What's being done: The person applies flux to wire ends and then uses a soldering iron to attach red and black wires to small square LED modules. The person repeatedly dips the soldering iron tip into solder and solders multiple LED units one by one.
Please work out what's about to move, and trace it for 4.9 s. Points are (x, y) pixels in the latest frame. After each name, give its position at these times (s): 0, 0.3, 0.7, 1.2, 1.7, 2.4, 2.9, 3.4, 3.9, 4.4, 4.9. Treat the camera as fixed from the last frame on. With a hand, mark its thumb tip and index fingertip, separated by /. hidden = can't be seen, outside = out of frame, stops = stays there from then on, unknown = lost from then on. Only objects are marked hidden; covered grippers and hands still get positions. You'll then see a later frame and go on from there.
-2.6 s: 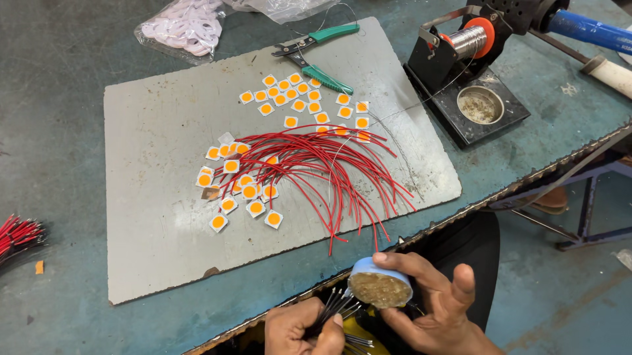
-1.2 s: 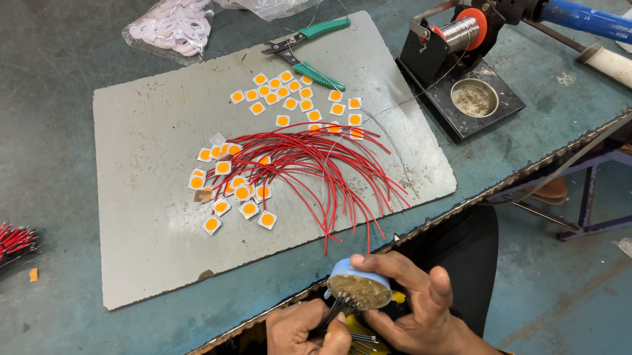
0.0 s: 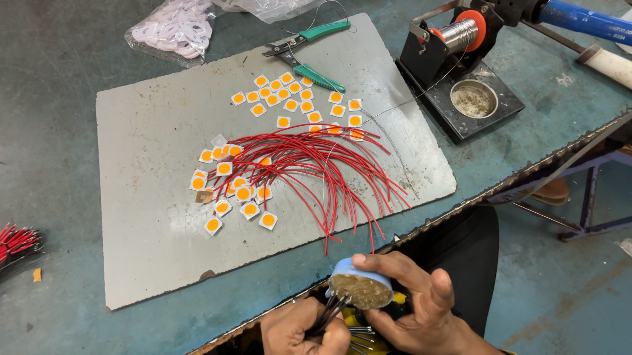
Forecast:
small blue tub of flux paste: (360, 286) (349, 282) (351, 280) (377, 267) (391, 254) (360, 274) (353, 285) (355, 284) (351, 283) (347, 285) (344, 288)
bundle of black wires: (326, 319) (318, 318) (319, 318) (319, 314) (314, 296) (296, 312) (299, 333) (314, 332) (319, 331) (322, 334) (324, 334)
left hand: (327, 318)/(324, 323) (319, 319)/(313, 322) (318, 318)/(312, 324) (325, 310)/(317, 319) (325, 288)/(322, 283) (306, 314)/(303, 320) (308, 332)/(299, 346) (326, 329)/(316, 344) (324, 329)/(322, 337) (332, 336)/(332, 338) (331, 333)/(330, 338)
right hand: (360, 303)/(441, 269) (352, 302)/(433, 271) (354, 301)/(435, 269) (373, 291)/(459, 254) (387, 276)/(482, 240) (362, 298)/(449, 266) (355, 310)/(442, 277) (356, 306)/(439, 276) (351, 304)/(433, 278) (351, 303)/(429, 285) (347, 311)/(425, 293)

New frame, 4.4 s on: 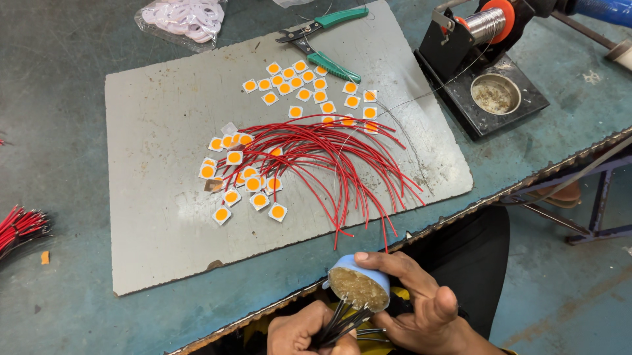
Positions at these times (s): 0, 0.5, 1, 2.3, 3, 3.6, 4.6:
small blue tub of flux paste: (358, 284) (355, 287) (345, 289) (348, 285) (344, 291) (355, 284) (352, 285)
bundle of black wires: (330, 330) (332, 330) (325, 332) (304, 317) (309, 322) (308, 326) (316, 322)
left hand: (340, 333)/(340, 335) (339, 330)/(338, 335) (333, 331)/(335, 329) (319, 317)/(315, 322) (324, 323)/(322, 325) (321, 323)/(316, 324) (325, 323)/(321, 329)
right hand: (360, 301)/(446, 289) (356, 309)/(442, 296) (344, 316)/(428, 299) (348, 307)/(428, 297) (352, 310)/(423, 307) (349, 300)/(437, 295) (351, 307)/(433, 299)

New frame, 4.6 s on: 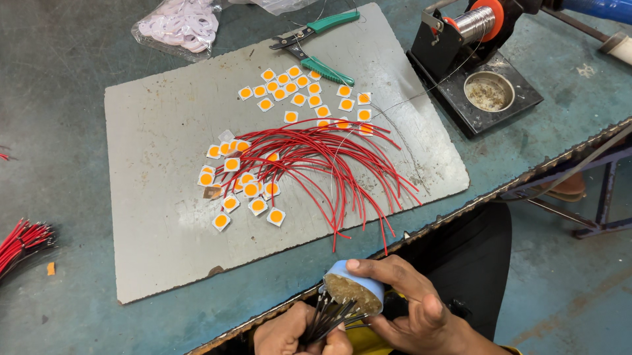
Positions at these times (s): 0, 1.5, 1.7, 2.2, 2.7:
bundle of black wires: (320, 325) (305, 306) (308, 308) (304, 315) (297, 310)
left hand: (329, 326)/(325, 332) (328, 305)/(321, 311) (328, 309)/(322, 311) (322, 313)/(318, 312) (321, 299)/(308, 303)
right hand: (354, 310)/(432, 300) (355, 299)/(430, 306) (357, 307)/(364, 269) (356, 300)/(378, 271) (355, 295)/(444, 301)

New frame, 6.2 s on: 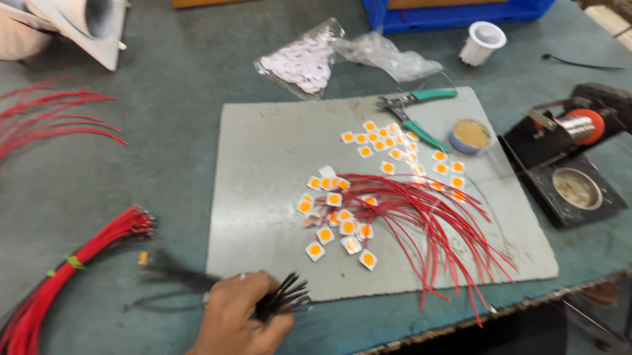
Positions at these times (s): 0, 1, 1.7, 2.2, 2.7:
bundle of black wires: (222, 293) (222, 243) (228, 254) (248, 262) (246, 228)
blue-handled soldering iron: hidden (375, 205) (355, 201) (366, 194) (365, 221)
square LED module with wire lead: hidden (334, 259) (335, 253) (336, 227) (330, 242)
left hand: (280, 307)/(271, 298) (278, 247)/(274, 238) (286, 273)/(290, 249) (311, 293)/(320, 270) (309, 267)/(315, 243)
right hand: outside (365, 251)/(371, 225) (346, 255)/(347, 213) (349, 233)/(354, 209) (353, 255)/(351, 237)

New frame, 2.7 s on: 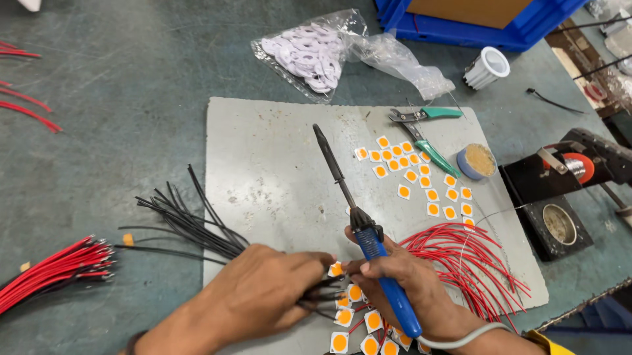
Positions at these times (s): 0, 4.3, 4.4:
blue-handled soldering iron: (370, 243) outside outside
right hand: (355, 280)/(364, 266) outside outside

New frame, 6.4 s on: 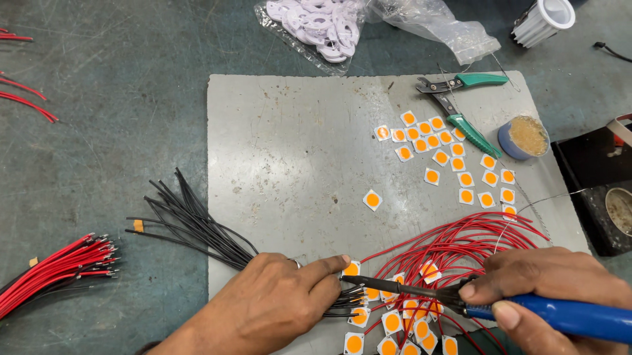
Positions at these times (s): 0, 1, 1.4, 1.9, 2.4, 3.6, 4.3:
bundle of black wires: (238, 256) (211, 244) (209, 239) (218, 246) (217, 245) (224, 239) (224, 238)
blue-handled soldering iron: (496, 306) (457, 269) (390, 253) (387, 256) (379, 261) (465, 320) (466, 321)
square LED module with wire lead: (351, 269) (343, 232) (340, 232) (338, 213) stops
square LED module with wire lead: hidden (356, 293) (342, 263) stops
left hand: (314, 297)/(318, 285) (298, 258)/(304, 230) (305, 272)/(304, 248) (302, 294)/(302, 277) (306, 308)/(324, 260) (310, 302)/(329, 260) (309, 300)/(324, 263)
right hand: (503, 311)/(486, 291) (471, 320)/(457, 283) (380, 294)/(383, 273) (377, 295)/(377, 272) (383, 307)/(373, 279) (461, 328)/(457, 306) (464, 332)/(458, 306)

